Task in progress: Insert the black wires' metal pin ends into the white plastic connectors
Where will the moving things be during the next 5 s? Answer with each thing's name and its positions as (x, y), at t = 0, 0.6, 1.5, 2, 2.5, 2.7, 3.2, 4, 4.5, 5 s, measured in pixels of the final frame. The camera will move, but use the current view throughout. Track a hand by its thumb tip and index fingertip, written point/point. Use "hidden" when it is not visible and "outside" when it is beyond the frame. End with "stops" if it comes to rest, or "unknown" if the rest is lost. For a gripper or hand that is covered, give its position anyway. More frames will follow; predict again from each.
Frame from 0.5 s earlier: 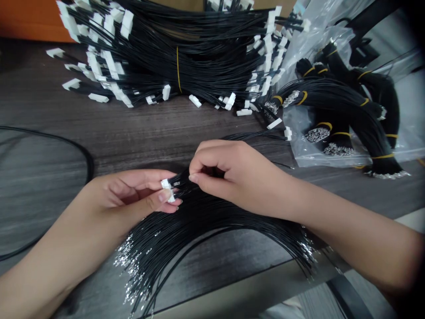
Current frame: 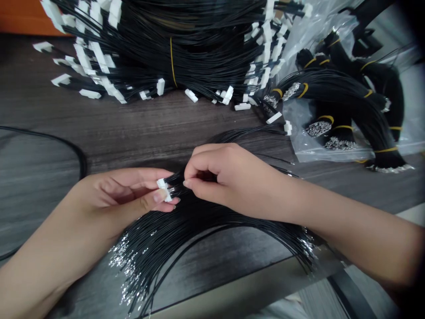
right hand: (190, 184)/(191, 191) (189, 187)/(192, 194) (191, 187)/(194, 196) (193, 185)/(195, 193) (191, 188)/(194, 195) (193, 185)/(194, 193) (185, 189)/(191, 199) (193, 185)/(195, 196) (193, 183)/(192, 196) (198, 186)/(198, 197)

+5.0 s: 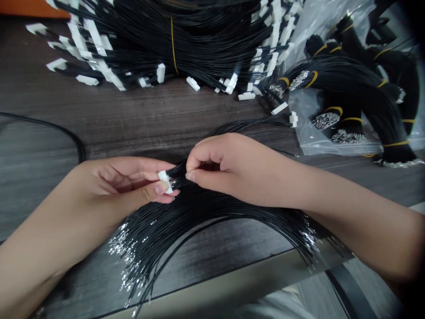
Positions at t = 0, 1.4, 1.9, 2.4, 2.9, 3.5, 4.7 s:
black wire with metal pins: (181, 180) (178, 185) (177, 182) (173, 186) (179, 183) stops
right hand: (198, 176)/(198, 187) (193, 180)/(194, 189) (189, 181)/(191, 193) (183, 183)/(182, 182) (188, 181)/(188, 182) (198, 175)/(200, 186) (193, 179)/(194, 191)

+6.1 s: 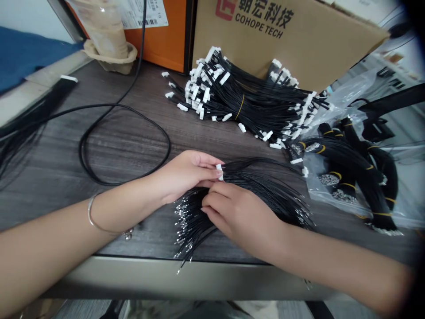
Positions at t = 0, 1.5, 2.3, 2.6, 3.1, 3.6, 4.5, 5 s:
black wire harness with white connectors: (260, 162) (269, 161) (268, 162) (269, 162) (268, 162) (270, 162) (269, 162) (265, 162)
left hand: (225, 174)/(227, 167) (225, 183)/(226, 172) (225, 184)/(228, 173) (226, 184)/(230, 175) (225, 185)/(229, 175) (226, 184)/(233, 176) (226, 184)/(234, 177) (226, 174)/(230, 165)
right hand: (207, 208)/(208, 212) (245, 179)/(246, 187) (245, 180)/(245, 188) (246, 180)/(247, 188) (244, 181)/(244, 189) (240, 181)/(239, 188) (236, 180)/(233, 188) (236, 188)/(230, 186)

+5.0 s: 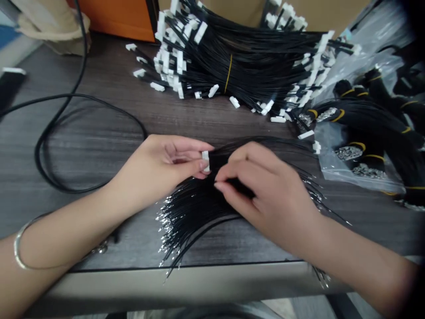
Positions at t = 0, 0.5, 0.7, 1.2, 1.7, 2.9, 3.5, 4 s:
black wire harness with white connectors: (260, 142) (257, 142) (256, 143) (248, 132) (255, 136) (261, 135) (268, 137) (267, 138)
black wire with metal pins: hidden hidden hidden hidden hidden (214, 169) (215, 162) (217, 161)
left hand: (211, 164)/(216, 151) (209, 159)/(211, 146) (207, 158)/(210, 149) (197, 136)/(199, 129) (203, 145)/(205, 138) (210, 153)/(211, 144) (211, 163)/(215, 153) (211, 164)/(216, 155)
right hand: (223, 180)/(217, 178) (214, 189)/(213, 194) (222, 178)/(211, 178) (206, 171)/(199, 162) (209, 176)/(206, 177) (224, 166)/(222, 172) (226, 161)/(222, 166) (228, 161)/(226, 166)

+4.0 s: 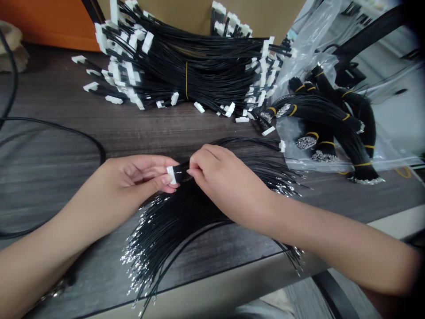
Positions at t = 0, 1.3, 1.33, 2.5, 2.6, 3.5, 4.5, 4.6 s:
black wire harness with white connectors: (226, 143) hidden hidden (204, 153) (205, 155) (207, 158) (229, 155) (228, 158)
left hand: (176, 177)/(180, 166) (189, 224)/(208, 182) (190, 223)/(208, 184) (160, 158)/(165, 149) (161, 160)/(166, 151) (163, 160)/(170, 152) (166, 167)/(168, 153) (167, 170)/(169, 153)

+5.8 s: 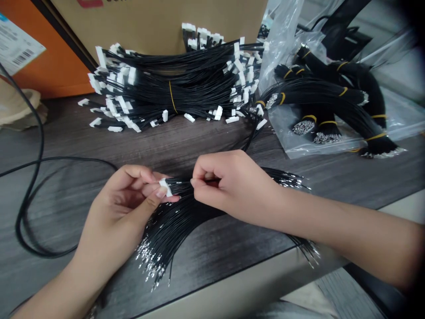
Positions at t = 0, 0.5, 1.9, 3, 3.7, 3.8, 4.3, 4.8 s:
black wire harness with white connectors: (218, 167) (219, 166) (228, 162) (229, 163) (200, 173) (199, 175) (198, 175) (210, 159)
black wire with metal pins: hidden hidden hidden hidden hidden hidden (152, 234) (176, 185)
left hand: (169, 191)/(156, 184) (172, 191)/(160, 187) (169, 192)/(161, 194) (174, 196)/(165, 199) (158, 178)/(140, 181) (158, 179)/(141, 182) (159, 181)/(141, 184) (164, 183)/(144, 187)
right hand: (199, 186)/(205, 195) (193, 189)/(202, 199) (192, 186)/(196, 193) (186, 188)/(191, 194) (167, 240)/(175, 242) (164, 240)/(170, 238) (158, 228)/(160, 237) (186, 185)/(187, 194)

